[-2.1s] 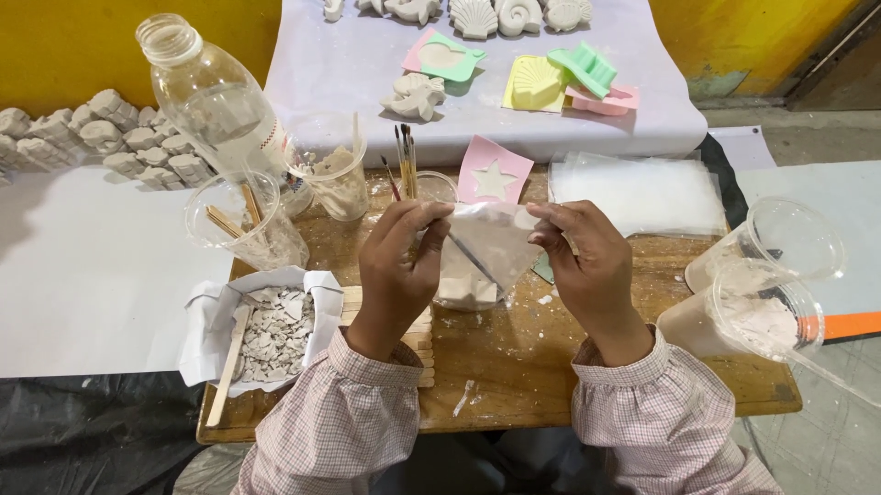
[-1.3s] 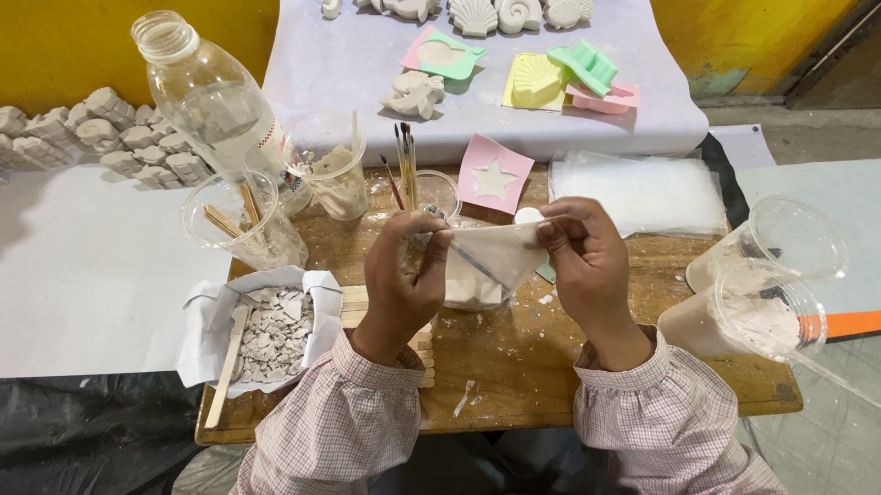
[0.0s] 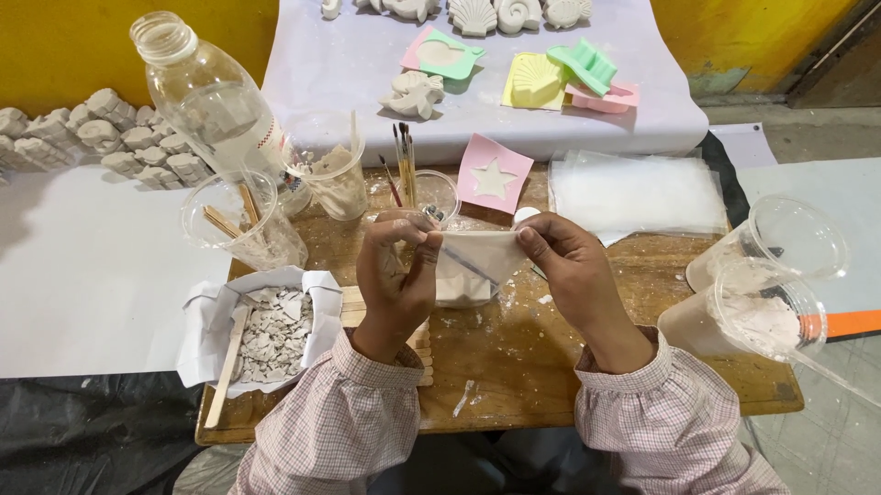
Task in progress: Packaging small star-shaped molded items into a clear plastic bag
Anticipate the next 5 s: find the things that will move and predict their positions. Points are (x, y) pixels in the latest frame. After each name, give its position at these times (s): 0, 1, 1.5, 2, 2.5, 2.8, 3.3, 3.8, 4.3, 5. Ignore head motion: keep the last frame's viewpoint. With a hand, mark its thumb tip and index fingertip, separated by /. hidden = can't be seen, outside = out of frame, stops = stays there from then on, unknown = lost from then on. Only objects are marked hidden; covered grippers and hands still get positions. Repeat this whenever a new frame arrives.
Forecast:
clear bag with plaster star and brush: (472, 267) (465, 267) (469, 265) (477, 272) (481, 277) (485, 280) (470, 277) (465, 279) (479, 268) outside
left hand: (436, 233)/(421, 243) (429, 230)/(414, 244) (428, 230)/(411, 247) (449, 235)/(424, 217) (484, 263)/(470, 217) (482, 254)/(463, 224) (473, 247)/(453, 224) (467, 245)/(436, 216) (414, 226)/(413, 217) (520, 298)/(532, 297)
right hand: (523, 232)/(511, 237) (499, 254)/(501, 240) (510, 239)/(499, 238) (516, 237)/(506, 259) (513, 244)/(499, 254) (511, 236)/(496, 256) (477, 273)/(479, 250) (486, 266)/(487, 256) (516, 248)/(512, 248) outside

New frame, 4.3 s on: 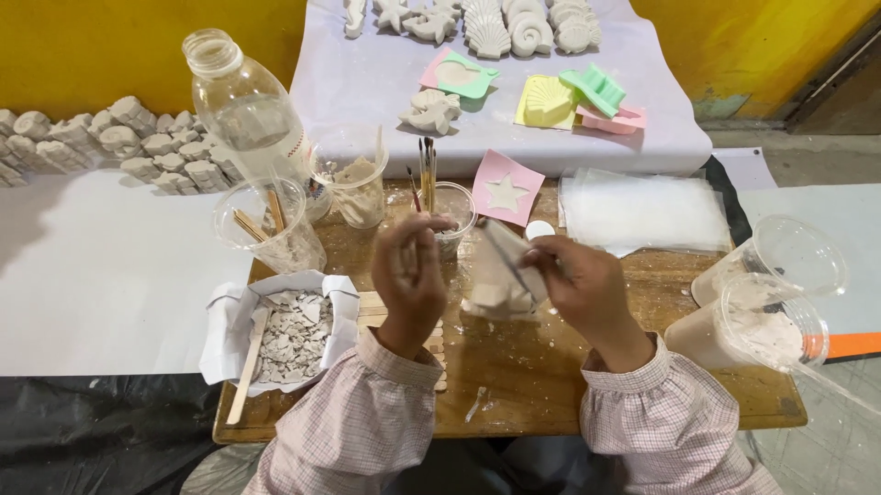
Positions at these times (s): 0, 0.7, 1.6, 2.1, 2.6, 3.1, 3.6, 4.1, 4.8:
clear bag with plaster star and brush: (501, 272) outside (338, 83) (354, 93) stops
empty clear plastic bag: hidden hidden hidden hidden hidden hidden (647, 211) (610, 193) (565, 261)
left hand: (437, 233)/(437, 224) (534, 304)/(546, 304) (530, 289)/(517, 297) (530, 302)/(532, 295) (530, 291)/(533, 284) (525, 271)/(536, 257) (510, 267)/(520, 252) (501, 259)/(506, 245) (547, 306)/(547, 263)
right hand: (531, 257)/(527, 257) outside (375, 61)/(379, 64) (387, 25)/(382, 8) (554, 30)/(548, 5) (576, 217)/(587, 206) (603, 210)/(598, 210) (628, 179)/(611, 156) (603, 196)/(585, 181)

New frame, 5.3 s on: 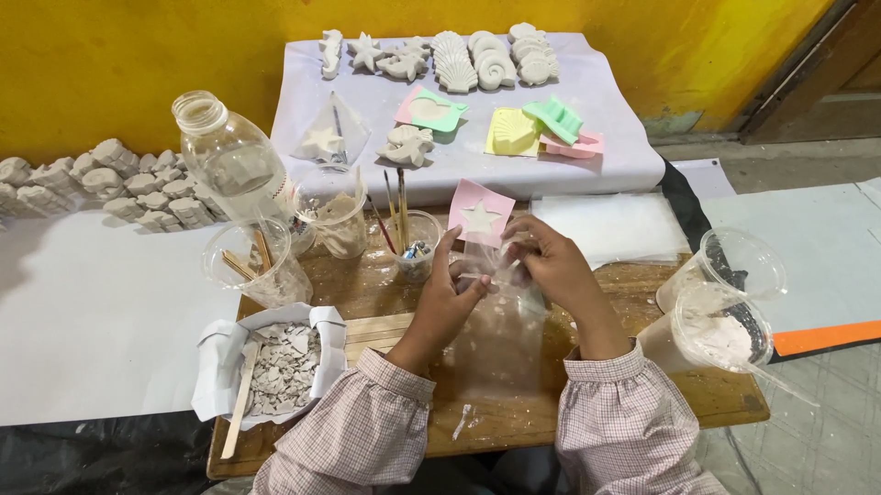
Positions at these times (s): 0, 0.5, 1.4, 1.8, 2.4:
empty clear plastic bag: (498, 319) (523, 336) (502, 343) (502, 340) (517, 348)
left hand: (486, 279)/(459, 232) (492, 284)/(488, 272) (482, 275)/(478, 273) (484, 290)/(492, 264) (488, 298)/(490, 291)
right hand: (514, 251)/(502, 239) (504, 270)/(496, 265) (495, 275)/(498, 278) (497, 263)/(499, 283) (501, 270)/(502, 286)

